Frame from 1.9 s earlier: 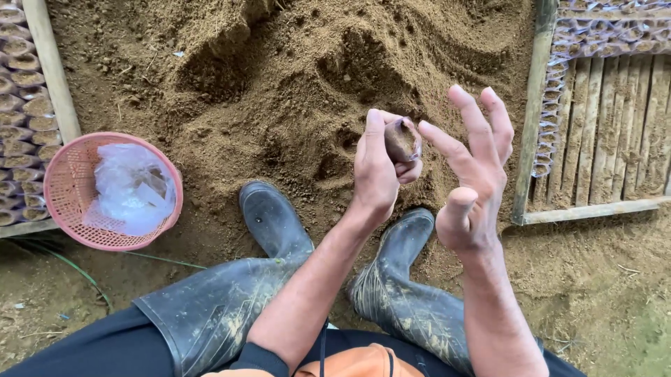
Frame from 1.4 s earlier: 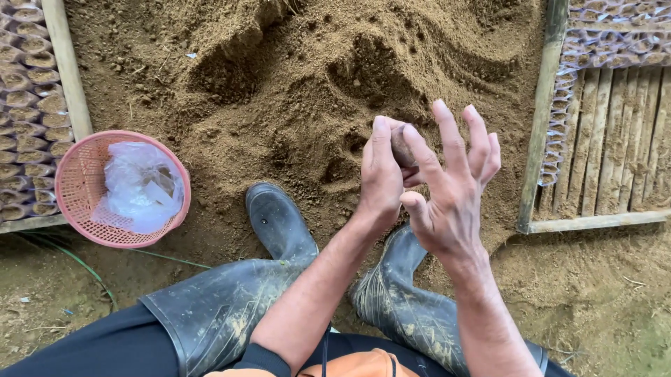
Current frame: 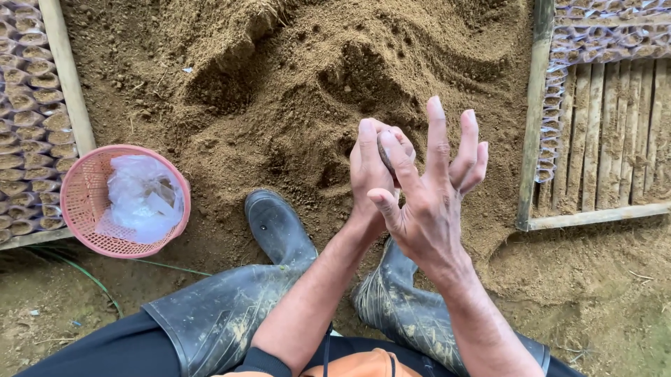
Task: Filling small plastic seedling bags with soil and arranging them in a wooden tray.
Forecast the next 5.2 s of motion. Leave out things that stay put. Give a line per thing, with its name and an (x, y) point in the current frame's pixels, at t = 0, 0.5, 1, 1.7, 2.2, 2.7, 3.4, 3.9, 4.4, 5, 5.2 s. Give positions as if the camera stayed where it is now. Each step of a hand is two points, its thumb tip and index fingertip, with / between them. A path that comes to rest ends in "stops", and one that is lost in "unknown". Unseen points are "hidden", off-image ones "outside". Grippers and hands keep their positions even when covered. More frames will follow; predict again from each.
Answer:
soil-filled plastic seedling bag: (387, 155) (384, 154) (383, 155) (393, 158) (385, 163) (393, 157) (394, 163) (394, 165) (399, 163) stops
left hand: (364, 123)/(397, 142) (362, 125)/(389, 146) (359, 136)/(390, 152) (376, 135)/(402, 146) (364, 139)/(389, 149) (361, 136)/(395, 145) (383, 146)/(402, 155) (367, 139)/(401, 155) (369, 138)/(407, 151) (374, 143)/(413, 156) (369, 143)/(407, 152)
right hand: (374, 197)/(382, 131) (378, 182)/(377, 139) (382, 189)/(378, 159) (384, 196)/(387, 146) (375, 193)/(375, 152) (394, 195)/(394, 168) (387, 202)/(391, 153) (372, 211)/(381, 151) (406, 208)/(404, 177) (405, 209)/(404, 184) (397, 218)/(397, 183)

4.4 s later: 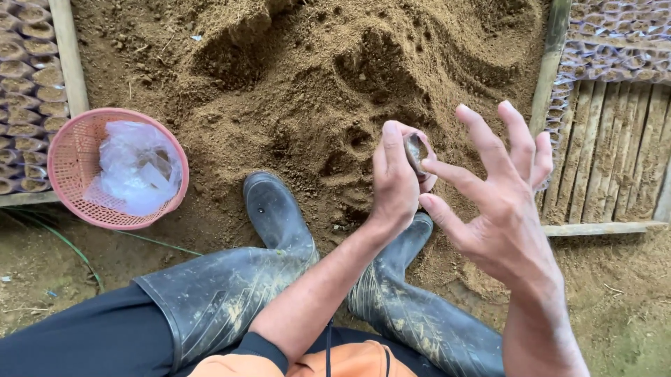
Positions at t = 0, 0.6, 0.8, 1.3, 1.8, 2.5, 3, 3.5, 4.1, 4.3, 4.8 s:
soil-filled plastic seedling bag: (416, 155) (423, 156) (417, 155) (420, 158) (420, 161) (414, 149) (431, 159) (442, 162) stops
left hand: (390, 126)/(425, 143) (395, 132)/(432, 149) (390, 131)/(425, 145) (388, 132)/(426, 145) (397, 131)/(429, 152) (379, 125)/(421, 130) (416, 126)/(435, 154) (435, 126)/(458, 159) (416, 126)/(441, 159) (413, 128)/(445, 156) (416, 127)/(448, 156)
right hand: (422, 200)/(423, 169) (422, 201)/(422, 175) (416, 209)/(415, 174) (418, 207)/(415, 157) (413, 199)/(416, 143) (423, 179)/(430, 153) (445, 176)/(443, 166) (460, 179)/(461, 169) (433, 187)/(436, 173) (433, 189)/(438, 170) (434, 188)/(441, 158)

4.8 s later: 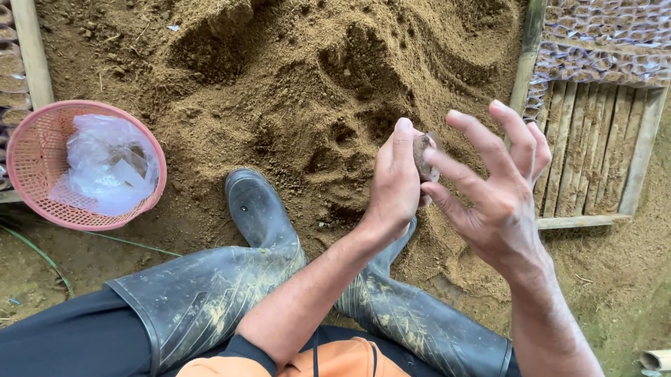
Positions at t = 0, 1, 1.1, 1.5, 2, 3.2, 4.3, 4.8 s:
soil-filled plastic seedling bag: (425, 157) (403, 150) (404, 149) (409, 153) (402, 146) (411, 156) (503, 210) (514, 200)
left hand: (403, 122)/(434, 151) (375, 129)/(410, 142) (376, 125)/(412, 138) (384, 128)/(416, 148) (373, 129)/(406, 131) (359, 156)/(402, 123) (439, 187)/(438, 198) (367, 113)/(370, 108)
right hand: (421, 183)/(428, 153) (401, 194)/(399, 152) (409, 190)/(401, 144) (412, 186)/(405, 135) (421, 172)/(421, 150) (404, 168)/(421, 147) (491, 219)/(495, 205) (510, 209)/(513, 196)

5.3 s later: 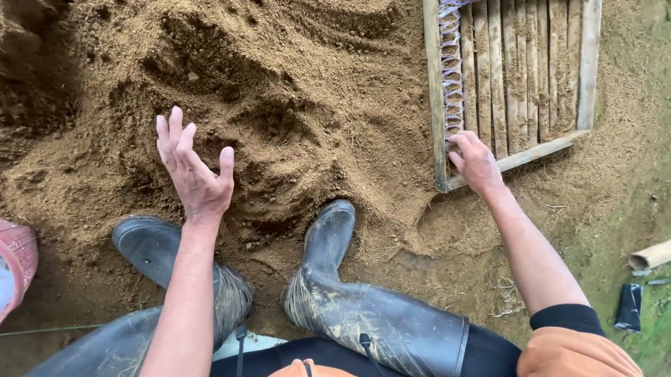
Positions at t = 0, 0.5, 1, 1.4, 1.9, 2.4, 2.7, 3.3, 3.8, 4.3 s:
soil-filled plastic seedling bag: (454, 146) (455, 143) (454, 140) (454, 141) (451, 141) (450, 140) (450, 140) (448, 169) stops
left hand: (229, 148)/(195, 124) (235, 147)/(201, 123) (235, 148)/(201, 124) (232, 149)/(202, 125) (232, 150)/(201, 126) (231, 150)/(201, 127) (230, 150)/(201, 127) (226, 148)/(203, 123) (114, 139)/(200, 111) (94, 135)/(187, 128)
right hand: (449, 153)/(448, 138) (451, 146)/(462, 127) (451, 147)/(462, 121) (453, 147)/(466, 116) (450, 149)/(464, 94) (451, 149)/(458, 89) (449, 146)/(458, 87) (467, 148)/(482, 109) (204, 200)/(181, 179) (190, 187)/(141, 160)

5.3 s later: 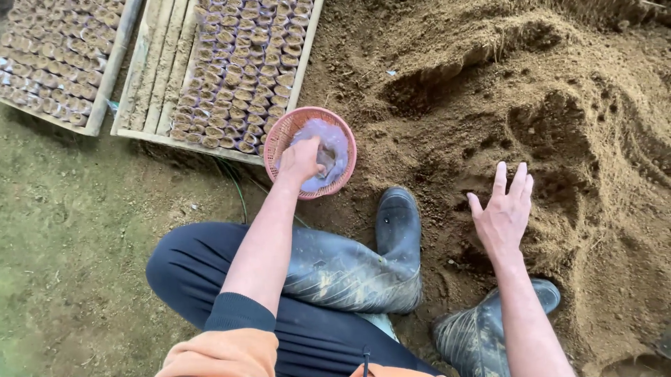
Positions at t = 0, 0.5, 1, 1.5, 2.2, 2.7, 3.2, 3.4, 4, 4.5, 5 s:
empty clear plastic seedling bag: hidden hidden hidden hidden (300, 139) (510, 160) (593, 197) (589, 191) (582, 193) stops
left hand: (324, 169)/(318, 151) (310, 155)/(303, 139) (301, 187)/(304, 173) (304, 178)/(303, 168) (299, 148)/(308, 138) (506, 157)/(520, 135) (591, 210)/(598, 182) (587, 201)/(587, 203) (548, 132)/(560, 147) (567, 149)/(568, 155) (575, 162)/(571, 160)
right hand: (470, 195)/(503, 163) (472, 195)/(504, 162) (472, 194)/(502, 161) (471, 194)/(502, 161) (469, 194)/(503, 162) (538, 173)/(520, 154) (618, 195)/(605, 194) (597, 202)/(587, 201) (600, 200)/(587, 204) (591, 202)/(588, 204) (587, 201)/(586, 205)

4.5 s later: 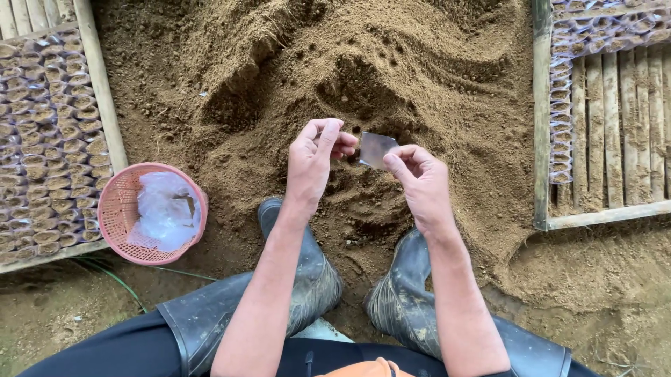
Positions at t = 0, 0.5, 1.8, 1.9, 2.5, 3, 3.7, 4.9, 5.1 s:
empty clear plastic seedling bag: (376, 151) (377, 150) (374, 156) (372, 156) (375, 154) (372, 154) (362, 158) (334, 119) hidden
left hand: (335, 122)/(346, 124) (348, 130)/(351, 127) (343, 127)/(347, 122) (350, 132)/(348, 121) (327, 123)/(332, 118) (349, 131)/(347, 122) (361, 148)/(349, 125) (329, 117)/(340, 117) (344, 163)/(351, 165)
right hand: (386, 157)/(386, 160) (384, 157)/(387, 160) (377, 156)/(376, 162) (373, 157)/(373, 163) (377, 154)/(375, 163) (374, 153)/(372, 164) (367, 159)/(363, 159) (359, 168)/(354, 143) (371, 161)/(368, 151)

